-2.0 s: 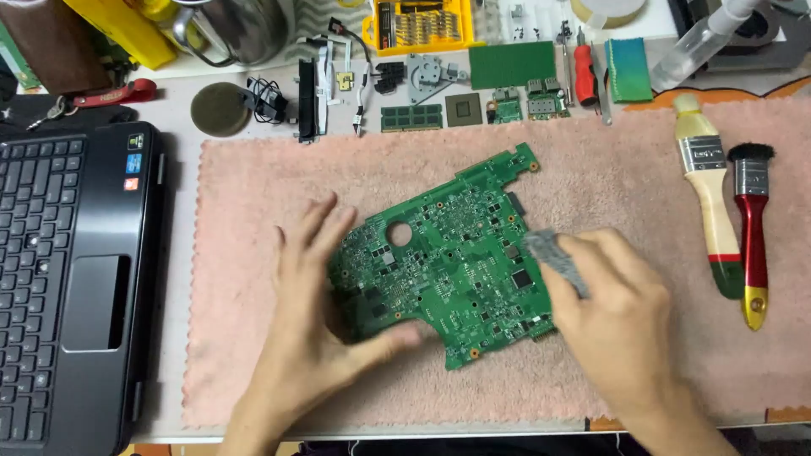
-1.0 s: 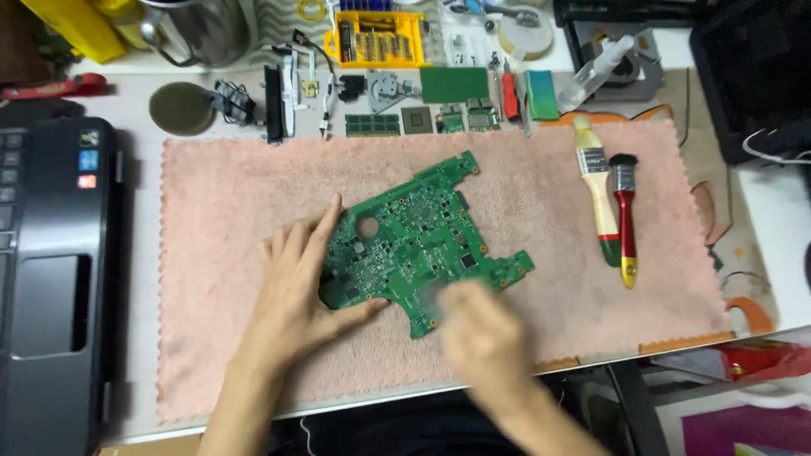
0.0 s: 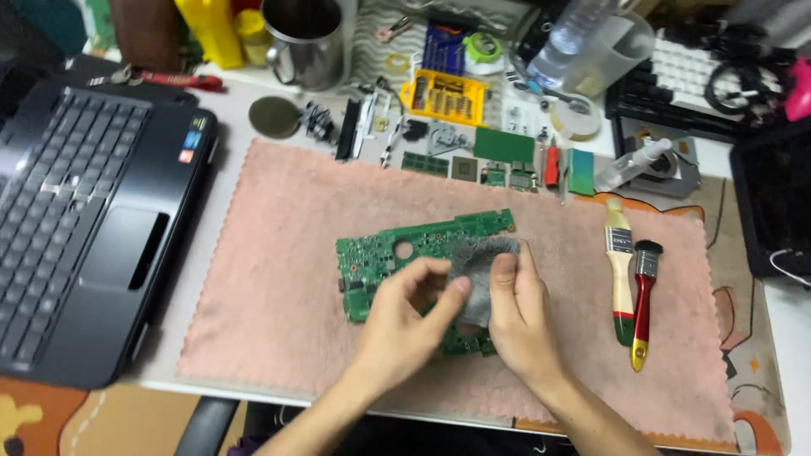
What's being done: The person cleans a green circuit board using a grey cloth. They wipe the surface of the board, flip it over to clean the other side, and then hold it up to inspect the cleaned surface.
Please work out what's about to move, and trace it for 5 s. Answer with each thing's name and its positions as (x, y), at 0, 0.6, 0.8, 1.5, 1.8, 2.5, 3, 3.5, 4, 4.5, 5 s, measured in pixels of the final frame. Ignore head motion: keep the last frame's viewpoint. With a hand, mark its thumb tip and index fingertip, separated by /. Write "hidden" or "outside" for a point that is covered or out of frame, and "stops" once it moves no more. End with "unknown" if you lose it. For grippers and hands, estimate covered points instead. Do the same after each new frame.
green circuit board: (424, 272) (424, 272) (424, 272) (411, 277) (413, 272) (416, 268) (413, 263) (416, 266) (421, 268) (428, 255) (429, 251)
grey cloth: (479, 276) (453, 287) (426, 258) (350, 254) (355, 257) (347, 233) (360, 235) (376, 265) (403, 259) (426, 212) (399, 269)
left hand: (466, 284)/(460, 281) (396, 301)/(394, 279) (348, 340)/(308, 231) (353, 322)/(290, 203) (350, 314)/(291, 201) (350, 313)/(295, 199) (348, 306)/(295, 200) (350, 310)/(295, 198) (351, 311)/(301, 197) (342, 292)/(321, 166) (358, 282)/(326, 160)
right hand: (502, 256)/(488, 267) (449, 277)/(433, 271) (413, 253)/(401, 249) (350, 249)/(343, 241) (361, 266)/(348, 250) (353, 238)/(339, 221) (364, 234)/(357, 234) (373, 274)/(366, 276) (407, 262)/(395, 254) (417, 234)/(408, 211) (400, 273)/(393, 276)

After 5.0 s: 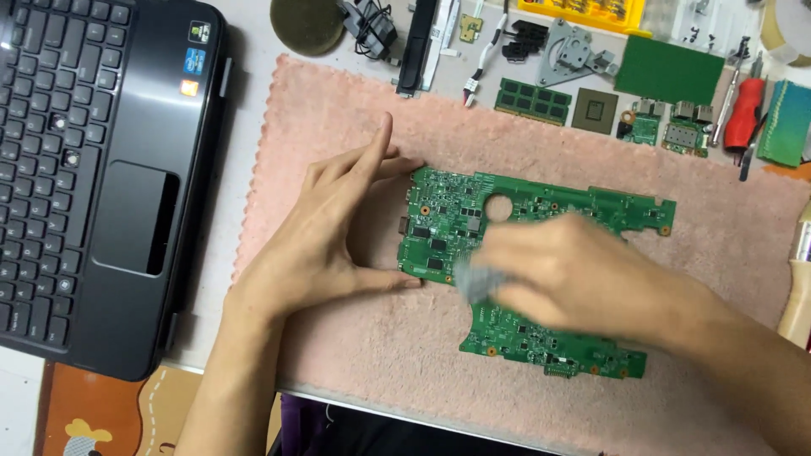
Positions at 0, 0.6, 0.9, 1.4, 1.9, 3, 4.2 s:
green circuit board: (526, 263) (527, 268) (523, 269) (523, 272) (526, 268) (512, 273) (512, 266)
grey cloth: (476, 279) (440, 291) (421, 259) (413, 226) (416, 266) (466, 184) hidden
left hand: (421, 294)/(384, 124) (414, 295)/(376, 124) (409, 306)/(366, 129) (408, 296)/(361, 131) (411, 288)/(362, 128) (416, 299)/(378, 126) (469, 315)/(484, 129)
right hand: (478, 284)/(468, 287) (440, 297)/(438, 287) (432, 260)/(423, 258) (429, 234)/(405, 229) (426, 266)/(410, 267) (521, 186)/(486, 201) (529, 250)/(491, 192)

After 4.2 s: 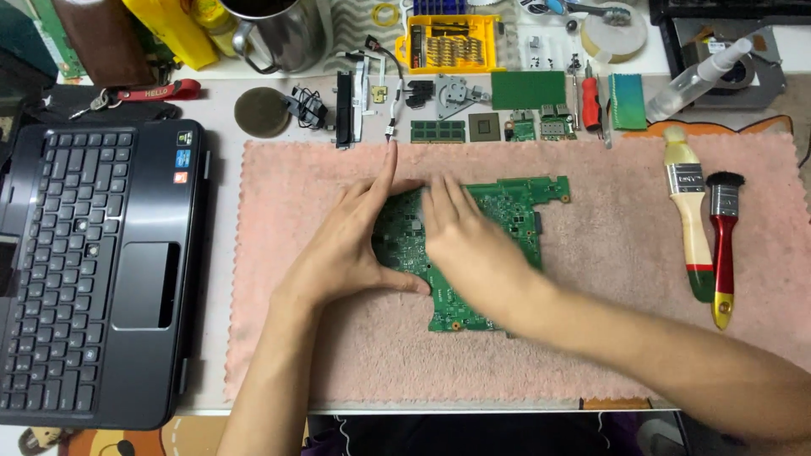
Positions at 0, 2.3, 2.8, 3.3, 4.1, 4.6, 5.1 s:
green circuit board: (456, 253) (468, 257) (468, 257) (468, 257) (468, 258) (468, 264) (473, 264)
grey cloth: hidden (486, 183) (474, 202) (477, 198) (468, 317) (443, 342) (472, 349)
right hand: (466, 237)/(421, 198) (502, 198)/(483, 180) (500, 216)/(475, 205) (505, 221)/(477, 195) (511, 326)/(467, 292) (481, 362)/(444, 332) (528, 231)/(478, 187)

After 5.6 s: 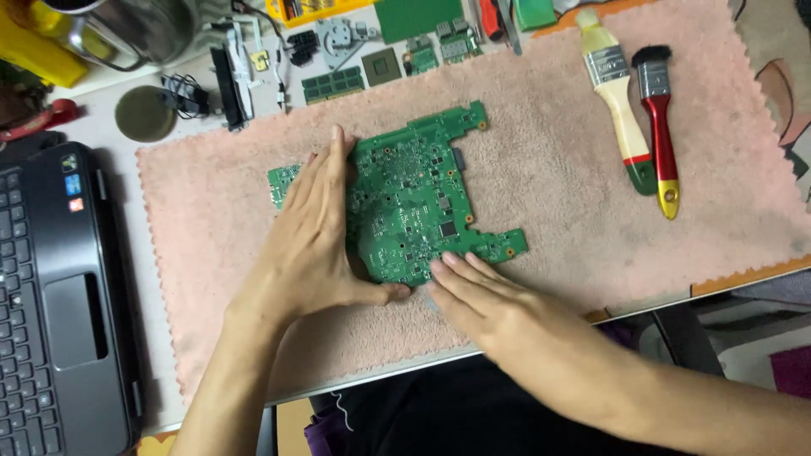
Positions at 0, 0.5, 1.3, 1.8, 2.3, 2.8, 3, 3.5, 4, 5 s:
grey cloth: (431, 298) (415, 165) (508, 282) (476, 287) (443, 292) (410, 297) hidden hidden hidden (386, 220)
left hand: (413, 300)/(339, 135) (431, 293)/(380, 131) (434, 292)/(385, 131) (435, 296)/(381, 131) (401, 325)/(340, 145) (359, 293)/(309, 157) (357, 270)/(307, 156) (322, 284)/(214, 151) (315, 273)/(219, 146) (316, 271)/(226, 148)
right hand: (499, 316)/(426, 282) (466, 191)/(407, 150) (551, 279)/(491, 272) (541, 260)/(482, 260) (469, 266)/(418, 264) (439, 291)/(392, 290) (523, 275)/(473, 267) (389, 255)/(334, 265) (468, 240)/(405, 247) (432, 208)/(374, 220)

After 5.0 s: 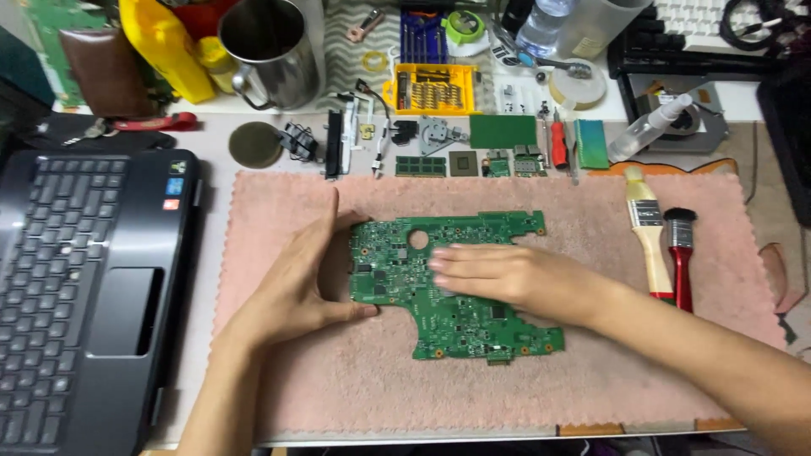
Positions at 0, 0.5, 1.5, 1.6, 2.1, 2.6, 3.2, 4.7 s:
green circuit board: (447, 284) (445, 284) (443, 287) (445, 286) (447, 282) (447, 281) (441, 289) (424, 293)
grey cloth: (444, 286) (433, 261) (357, 259) (398, 250) (629, 202) (577, 233) (671, 245) (531, 256)
left hand: (372, 316)/(337, 194) (374, 325)/(330, 189) (374, 317)/(329, 192) (373, 315)/(336, 196) (377, 319)/(322, 185) (350, 252)/(340, 244) (343, 233)/(375, 237) (514, 315)/(504, 257)
right hand: (484, 286)/(436, 284) (482, 255)/(428, 256) (401, 252)/(356, 252) (412, 254)/(368, 250) (640, 218)/(613, 188) (585, 226)/(561, 212) (686, 237)/(637, 210) (545, 266)/(532, 256)

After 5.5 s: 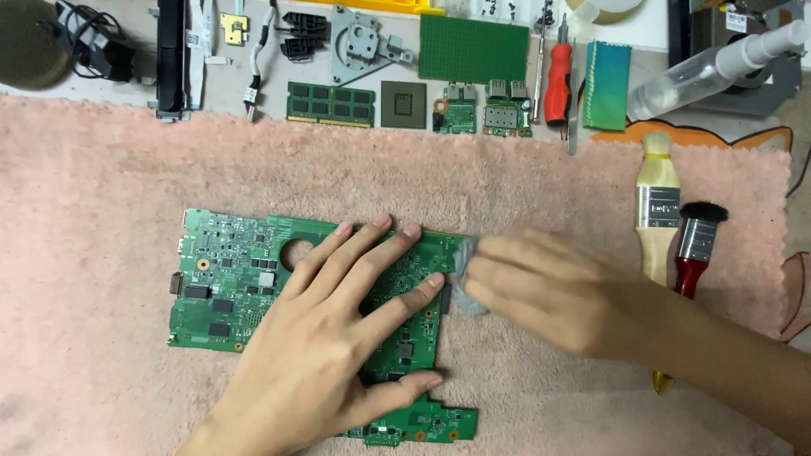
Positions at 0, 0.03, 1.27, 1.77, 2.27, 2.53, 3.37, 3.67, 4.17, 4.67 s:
green circuit board: (329, 317) (331, 317) (329, 320) (336, 321) (336, 321) (331, 330) (320, 368) stops
grey cloth: (468, 276) (469, 276) (489, 208) (599, 227) (509, 269) (482, 266) (494, 329) (495, 349) (495, 353) (466, 354)
left hand: (447, 377)/(440, 283) (447, 377)/(441, 282) (449, 377)/(417, 300) unknown
right hand: (483, 300)/(468, 284) (486, 287)/(472, 273) (524, 195)/(496, 196) (569, 234)/(587, 193) (506, 277)/(503, 250) (495, 269)/(483, 248) (566, 375)/(562, 341) (519, 366)/(545, 338) (486, 367)/(503, 328) (492, 338)/(483, 362)

